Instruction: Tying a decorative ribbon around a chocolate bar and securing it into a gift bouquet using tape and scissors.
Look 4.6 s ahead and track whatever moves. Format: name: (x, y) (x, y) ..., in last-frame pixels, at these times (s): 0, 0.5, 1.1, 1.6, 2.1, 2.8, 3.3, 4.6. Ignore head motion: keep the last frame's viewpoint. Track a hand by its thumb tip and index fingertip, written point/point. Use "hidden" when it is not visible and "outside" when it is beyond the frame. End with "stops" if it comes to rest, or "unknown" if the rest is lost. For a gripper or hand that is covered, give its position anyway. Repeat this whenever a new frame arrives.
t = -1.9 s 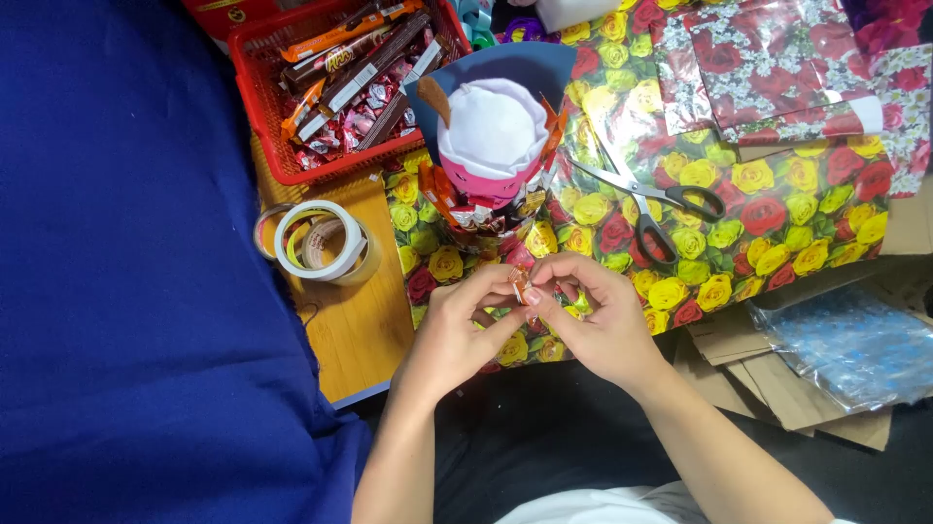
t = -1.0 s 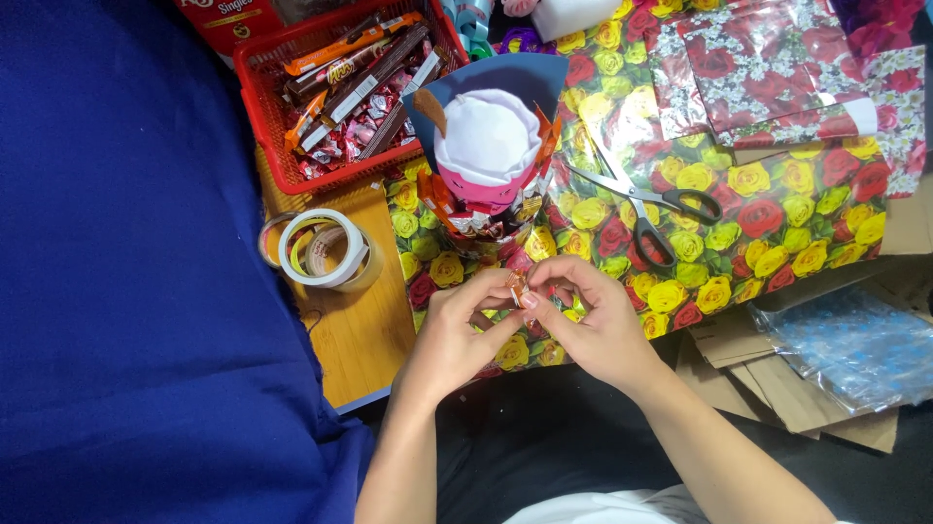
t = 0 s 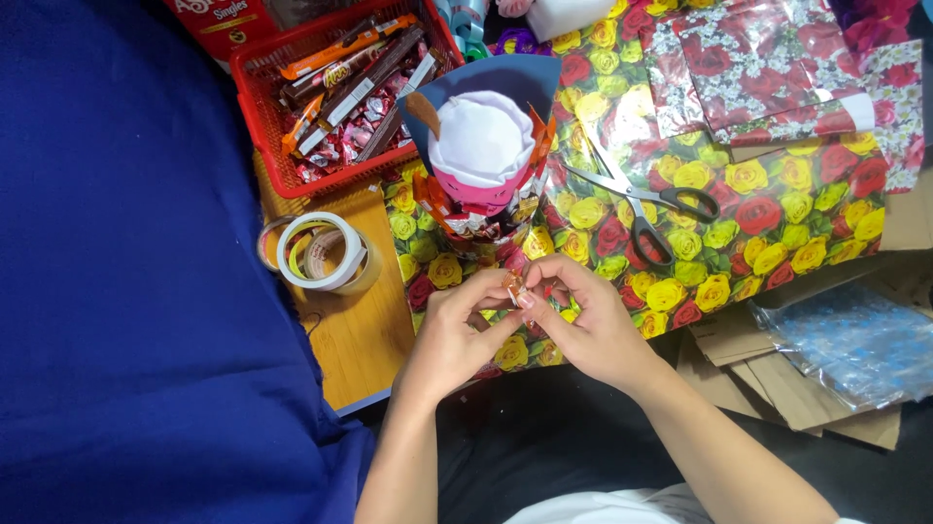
left hand: (519, 318)/(523, 287) (523, 317)/(526, 288) (524, 316)/(528, 288) (517, 311)/(524, 289) (510, 312)/(515, 295) (518, 312)/(521, 294) (513, 313)/(522, 296) (493, 309)/(485, 285)
right hand: (528, 298)/(527, 291) (527, 300)/(529, 294) (531, 297)/(528, 288) (529, 303)/(532, 298) (521, 305)/(521, 299) (526, 307)/(525, 305) (526, 309)/(529, 310) (543, 311)/(529, 284)

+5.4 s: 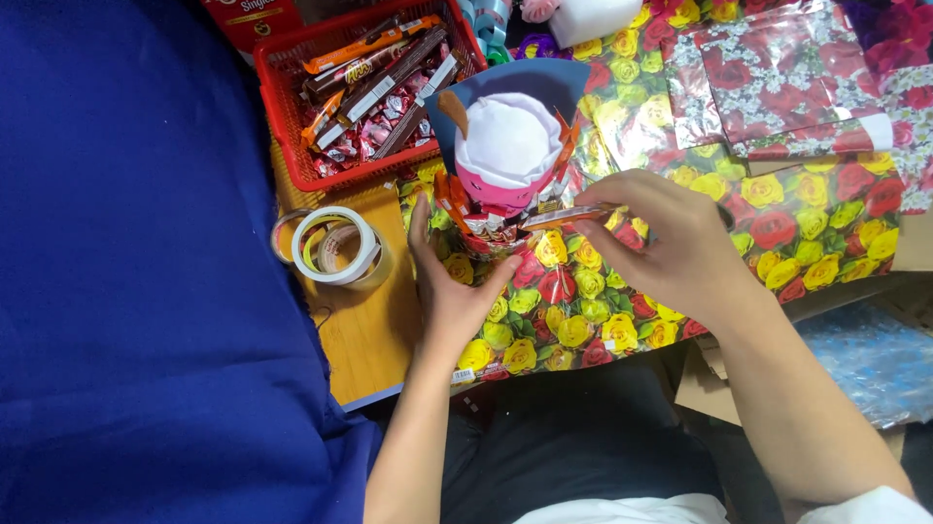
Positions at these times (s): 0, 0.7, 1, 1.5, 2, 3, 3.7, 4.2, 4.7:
orange wrapped chocolate stick: (566, 217) (514, 229) (518, 230) (515, 235) hidden hidden hidden hidden hidden
left hand: (513, 259)/(423, 200) (514, 253)/(427, 195) (516, 254)/(432, 198) (515, 257)/(437, 204) (516, 257)/(437, 207) (529, 261)/(437, 196) (521, 199)/(466, 127) (534, 196)/(436, 122) (536, 252)/(455, 179)
right hand: (581, 227)/(577, 210) (526, 235)/(525, 232) (529, 238)/(529, 235) (530, 243)/(526, 239) (531, 250)/(523, 239) (593, 220)/(580, 206) (563, 280)/(556, 247) (569, 273)/(559, 249) (538, 191)/(556, 95)

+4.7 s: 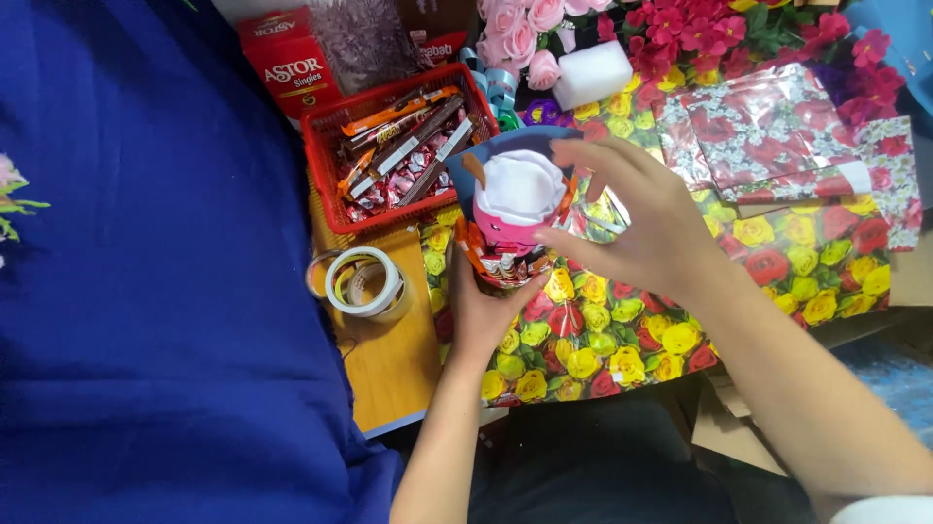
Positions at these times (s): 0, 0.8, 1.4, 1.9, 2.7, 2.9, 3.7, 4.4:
right hand: (539, 228)/(551, 152) (541, 207)/(508, 154) (554, 208)/(517, 154) (545, 195)/(516, 146) (605, 247)/(602, 205) (576, 278)/(574, 215) (525, 217)/(512, 187) (586, 281)/(584, 235)

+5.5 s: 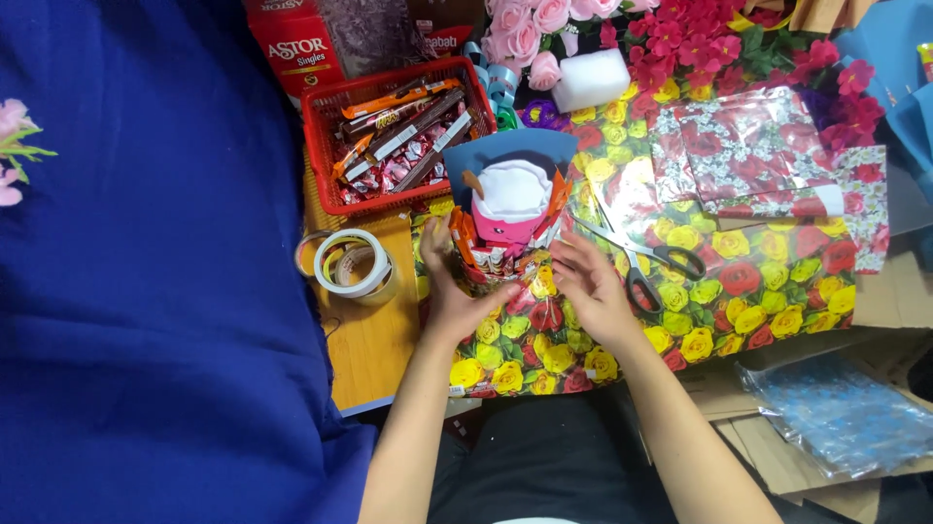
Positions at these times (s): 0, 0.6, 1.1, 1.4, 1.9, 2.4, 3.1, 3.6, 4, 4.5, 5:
floral-wrapped chocolate gift bouquet: (509, 236) (521, 252) (515, 257) (514, 253) (513, 250) (536, 229) (534, 227) (539, 223) (538, 228) (536, 229) (550, 246)
pink and white plush toy: (512, 201) (521, 197) (514, 189) (508, 186) (508, 186) (543, 163) (544, 161) (551, 156) (548, 161) (545, 163) (580, 204)
left hand: (515, 285)/(432, 222) (526, 315)/(478, 234) (494, 286)/(482, 242) (488, 277)/(486, 245) (490, 277)/(488, 247) (498, 259)/(487, 243) (506, 262)/(496, 238) (511, 293)/(501, 238) (509, 288)/(500, 241) (501, 278)/(501, 247) (479, 273)/(479, 234)
right hand: (557, 279)/(564, 233) (533, 316)/(551, 239) (536, 307)/(554, 246) (556, 297)/(560, 253) (559, 293)/(558, 255) (579, 264)/(565, 238) (592, 269)/(578, 245) (599, 266)/(596, 251) (605, 274)/(595, 251) (602, 273)/(592, 249) (516, 328)/(543, 241)

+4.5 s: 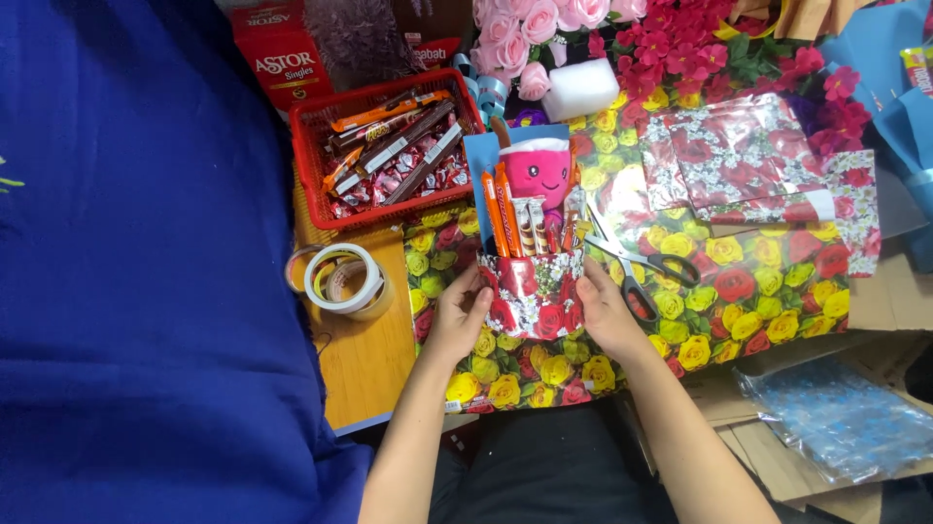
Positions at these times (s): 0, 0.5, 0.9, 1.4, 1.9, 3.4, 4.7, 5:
floral-wrapped chocolate gift bouquet: (529, 239) (544, 256) (478, 255) (485, 244) (484, 236) (497, 228) (494, 234) (505, 223)
pink and white plush toy: (536, 173) (573, 213) (486, 235) (490, 214) (503, 202) stops
light blue ribbon: (488, 95) (488, 95) (488, 95) (488, 95) (488, 95) (730, 24) (607, 85) (607, 85)
green ribbon: (497, 131) (497, 131) (497, 131) (497, 131) (497, 131) (497, 131) (693, 147) (656, 201)
left hand: (495, 289)/(494, 258) (472, 285)/(472, 246) (438, 259)/(412, 234) (517, 298)/(431, 237) (512, 290)/(426, 239) (514, 281)/(434, 239) (507, 283)/(437, 234) (507, 310)/(460, 324)
right hand: (597, 282)/(586, 257) (511, 341)/(536, 252) (476, 298)/(485, 200) (497, 301)/(504, 207) (541, 169)/(525, 138) outside/(814, 24) (772, 102)/(771, 87) (708, 174)/(697, 168)

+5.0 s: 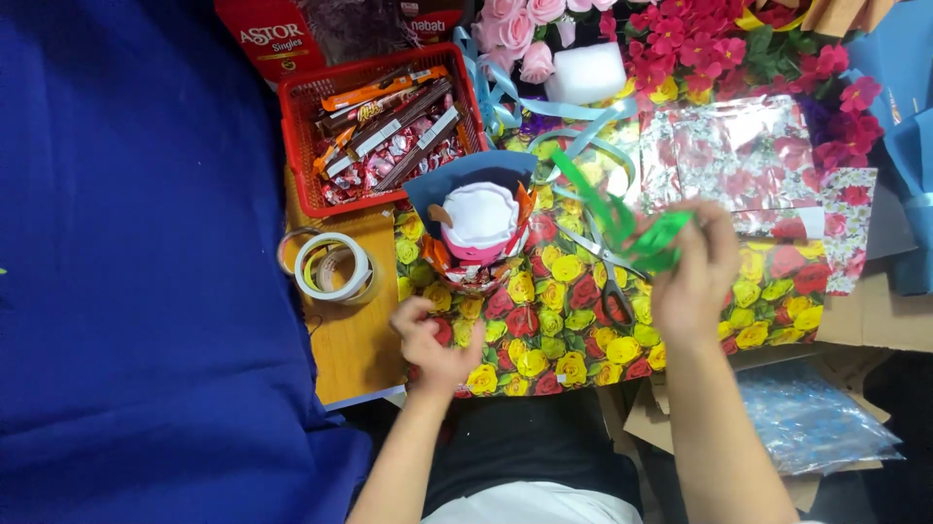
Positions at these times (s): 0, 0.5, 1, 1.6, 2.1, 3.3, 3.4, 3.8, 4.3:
light blue ribbon: (576, 128) (576, 128) (576, 128) (576, 128) (576, 128) (617, 74) (685, 105) (693, 293) (607, 306)
green ribbon: (634, 230) (635, 340) (568, 296) (497, 332) (497, 342) (512, 329) (514, 330) (517, 333) (512, 338)
left hand: (482, 321)/(435, 331) (549, 373)/(549, 362) (445, 343)/(441, 370) (410, 327)/(397, 342) (432, 265)/(433, 246) (435, 287)/(440, 289) (438, 291)/(444, 293) (460, 294)/(451, 303) (463, 291)/(454, 306)
right hand: (683, 218)/(673, 210) (751, 305)/(731, 315) (671, 254)/(675, 236) (558, 322)/(557, 298) (526, 292)/(535, 238) (665, 71)/(666, 73) (744, 104)/(749, 112) (744, 253)/(722, 244) (619, 298)/(620, 263)

